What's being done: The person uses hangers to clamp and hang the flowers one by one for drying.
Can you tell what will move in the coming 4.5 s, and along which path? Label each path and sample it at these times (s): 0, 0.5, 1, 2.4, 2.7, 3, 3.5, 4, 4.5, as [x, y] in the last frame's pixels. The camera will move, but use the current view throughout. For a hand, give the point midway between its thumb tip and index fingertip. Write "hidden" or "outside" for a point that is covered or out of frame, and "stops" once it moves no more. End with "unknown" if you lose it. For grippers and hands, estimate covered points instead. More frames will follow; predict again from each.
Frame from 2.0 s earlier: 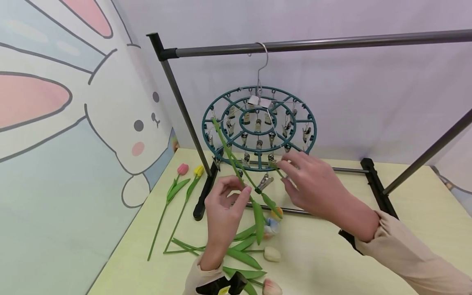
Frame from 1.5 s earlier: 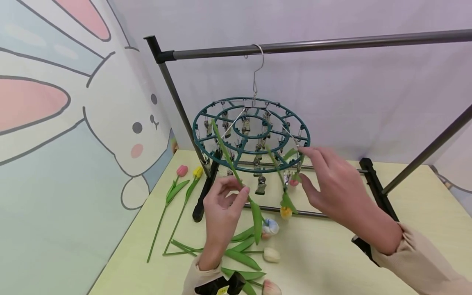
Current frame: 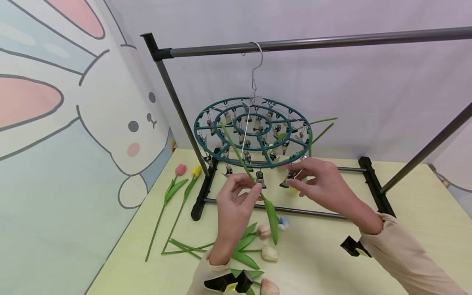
blue tulip: [255, 184] [259, 182] [255, 183] [262, 180] [264, 181] [264, 182] [277, 164] stops
left hand: [258, 185] [261, 185] [259, 186] [267, 184] [270, 186] [273, 190] [270, 194] [253, 192] [242, 191]
right hand: [288, 179] [293, 184] [289, 186] [287, 187] [288, 181] [289, 181] [296, 183] [298, 195] [267, 210]

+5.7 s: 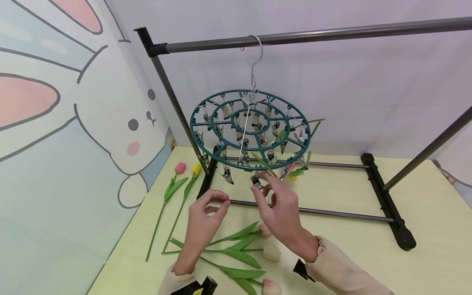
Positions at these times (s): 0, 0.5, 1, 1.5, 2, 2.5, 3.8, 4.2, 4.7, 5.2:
pale pink tulip: [223, 239] [223, 239] [223, 239] [223, 239] [223, 236] [227, 236] [231, 232] [229, 232] [228, 233] [231, 241]
left hand: [228, 203] [222, 217] [221, 225] [222, 235] [212, 244] [208, 245] [214, 239] [212, 238] [212, 235] [212, 234]
right hand: [255, 184] [257, 184] [258, 185] [260, 185] [261, 185] [264, 184] [267, 183] [268, 184] [270, 183] [272, 183]

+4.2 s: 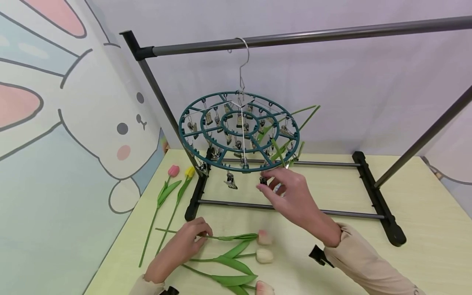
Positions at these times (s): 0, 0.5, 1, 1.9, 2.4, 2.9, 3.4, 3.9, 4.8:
pale pink tulip: [216, 238] [212, 233] [211, 232] [225, 218] [232, 216] [240, 217] [240, 207] [243, 204] [237, 203]
left hand: [208, 242] [208, 239] [208, 238] [223, 222] [231, 220] [240, 221] [245, 217] [237, 219] [232, 196]
right hand: [260, 185] [262, 184] [264, 184] [270, 183] [264, 201] [248, 223] [249, 218] [252, 214] [244, 213]

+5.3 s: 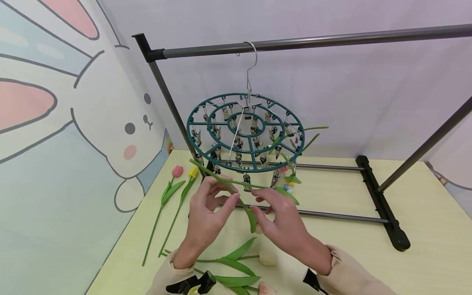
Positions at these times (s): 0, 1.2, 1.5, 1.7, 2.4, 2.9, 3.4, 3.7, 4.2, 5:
pale pink tulip: [238, 197] [233, 193] [235, 191] [238, 189] [244, 187] [246, 184] [247, 183] [248, 184] [251, 185] [256, 192]
left hand: [234, 191] [229, 190] [232, 189] [234, 188] [238, 186] [240, 184] [242, 182] [243, 182] [245, 183] [244, 191]
right hand: [251, 203] [250, 185] [251, 185] [254, 184] [263, 186] [266, 187] [267, 187] [268, 187] [268, 187] [274, 183]

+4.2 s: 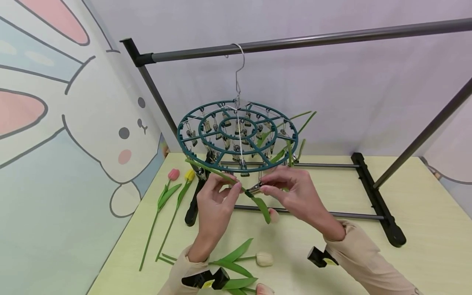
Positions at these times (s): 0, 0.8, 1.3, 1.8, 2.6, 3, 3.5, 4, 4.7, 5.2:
pale pink tulip: [240, 188] [246, 195] [248, 195] [251, 199] [272, 169] stops
left hand: [238, 185] [238, 193] [240, 201] [246, 205] [234, 208] [228, 210] [232, 224] [226, 234] [214, 253] [207, 261]
right hand: [262, 188] [267, 184] [260, 201] [242, 213] [238, 188] [238, 187] [243, 183] [247, 186] [254, 184] [261, 184]

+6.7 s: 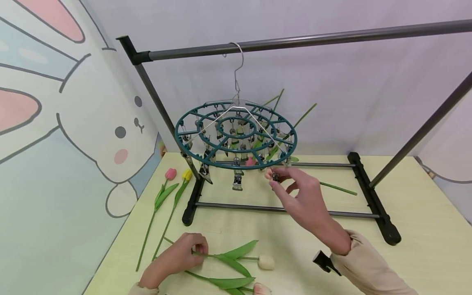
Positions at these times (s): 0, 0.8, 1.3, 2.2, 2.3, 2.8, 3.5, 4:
cream white tulip: [216, 256] [218, 248] [218, 242] [223, 233] [223, 231] [227, 224] [232, 217] [236, 217]
left hand: [202, 261] [208, 252] [208, 246] [212, 236] [213, 234] [219, 227] [227, 222] [234, 223]
right hand: [272, 179] [276, 176] [276, 175] [275, 174] [275, 174] [275, 176] [271, 184] [252, 207]

